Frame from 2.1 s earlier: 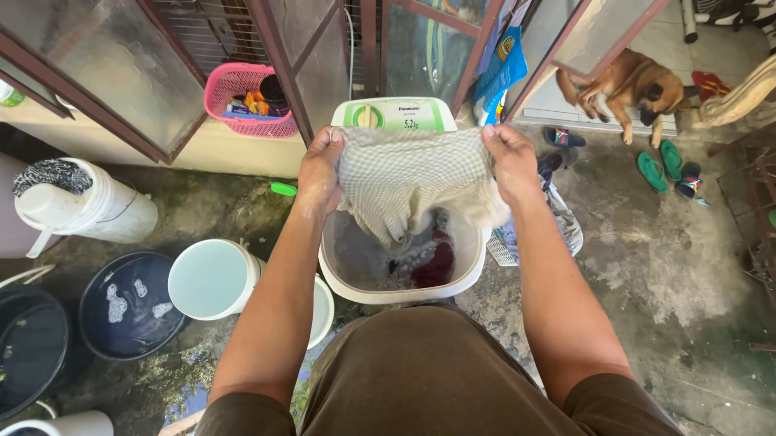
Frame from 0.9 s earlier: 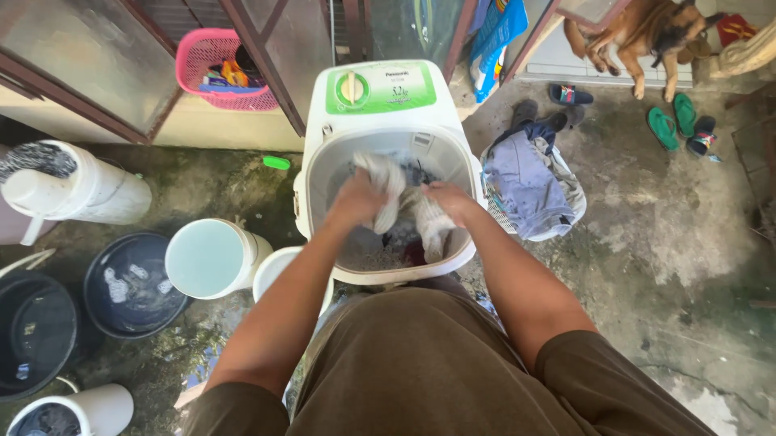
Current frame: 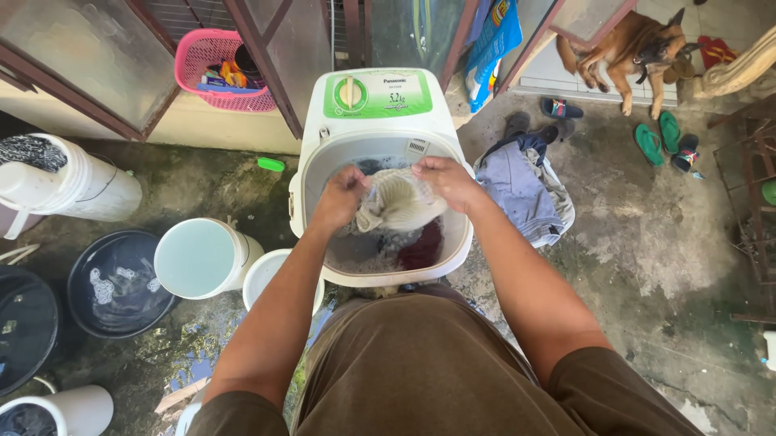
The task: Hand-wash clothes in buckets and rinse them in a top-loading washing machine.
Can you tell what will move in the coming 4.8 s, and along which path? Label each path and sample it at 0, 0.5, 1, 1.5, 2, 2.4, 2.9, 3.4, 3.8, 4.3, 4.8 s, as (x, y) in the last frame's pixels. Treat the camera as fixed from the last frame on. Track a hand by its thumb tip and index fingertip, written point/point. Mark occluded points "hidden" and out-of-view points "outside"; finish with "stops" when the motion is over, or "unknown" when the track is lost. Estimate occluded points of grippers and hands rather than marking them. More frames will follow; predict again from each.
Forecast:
beige checkered garment: (398, 201) (393, 192) (385, 205) (391, 212) (391, 205) (388, 171) (397, 207) (396, 209) (394, 208) (388, 198) (404, 187)
left hand: (369, 181)/(363, 187) (367, 163)/(367, 171) (364, 195)/(355, 197) (349, 189)/(362, 184) (394, 191)/(412, 199) (392, 203)/(382, 193) (393, 212)/(391, 195) (386, 215)/(384, 209) (389, 206)/(392, 208) (372, 184)/(389, 188) (344, 206)/(345, 216)
right hand: (415, 170)/(410, 173) (405, 164)/(422, 173) (427, 160)/(419, 161) (439, 208)/(449, 200) (382, 188)/(374, 188) (388, 164)/(383, 162) (381, 180)/(376, 175) (390, 200)/(385, 196) (397, 196)/(392, 192) (391, 184)/(378, 190) (458, 135)/(460, 130)

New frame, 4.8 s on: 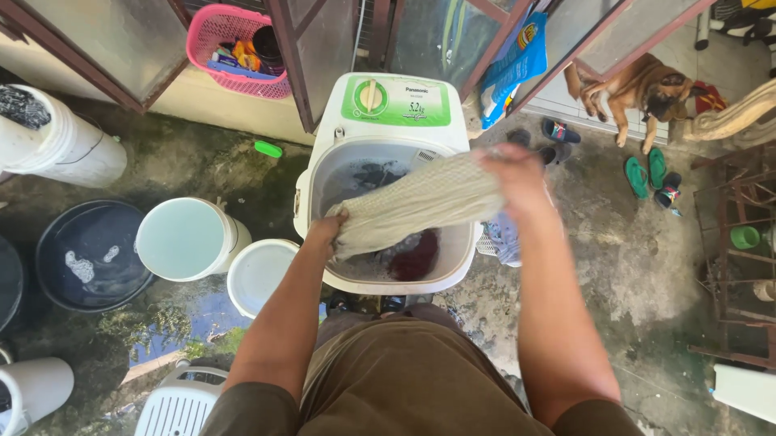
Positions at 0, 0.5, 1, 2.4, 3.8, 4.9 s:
beige checkered garment: (415, 201) (404, 217) (391, 251) (372, 253) stops
dark gray garment: (378, 177) (378, 177) (378, 177) (397, 221) (377, 203) (379, 236)
left hand: (345, 209)/(343, 218) (358, 208)/(365, 204) (362, 277)/(360, 249) (404, 242)/(389, 256) (374, 200)/(377, 179) (353, 211)/(343, 215)
right hand: (478, 159)/(480, 155) (476, 201)/(472, 186) (394, 283)/(408, 273) (402, 276)/(399, 268) (405, 207)/(400, 211) (419, 245)/(430, 227)

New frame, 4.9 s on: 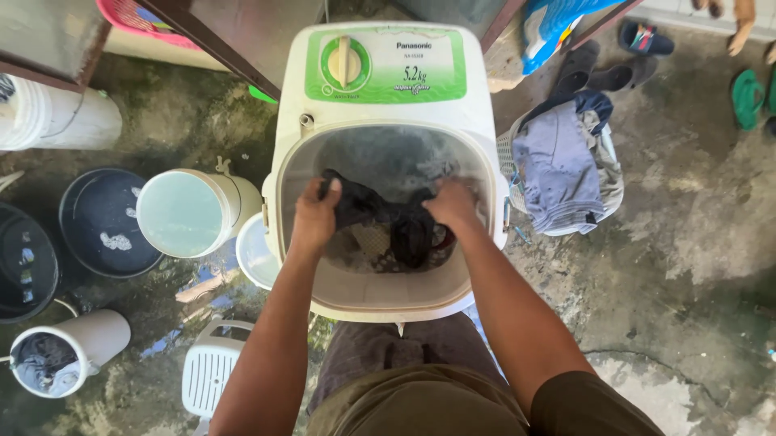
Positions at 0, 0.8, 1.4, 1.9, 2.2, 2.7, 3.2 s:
dark gray garment: (373, 208) (413, 150) (462, 175) (369, 198) (371, 172) (415, 175) (408, 163)
left hand: (338, 183)/(329, 185) (331, 185)/(316, 168) (373, 235)/(371, 227) (367, 212)/(370, 217) (252, 169)/(257, 179) (373, 204)/(345, 154) (396, 141)/(402, 112)
right hand: (425, 203)/(439, 179) (478, 164)/(489, 155) (589, 153)/(593, 142) (383, 220)/(376, 212) (456, 179)/(454, 174) (482, 175)/(465, 151) (447, 168)/(445, 145)

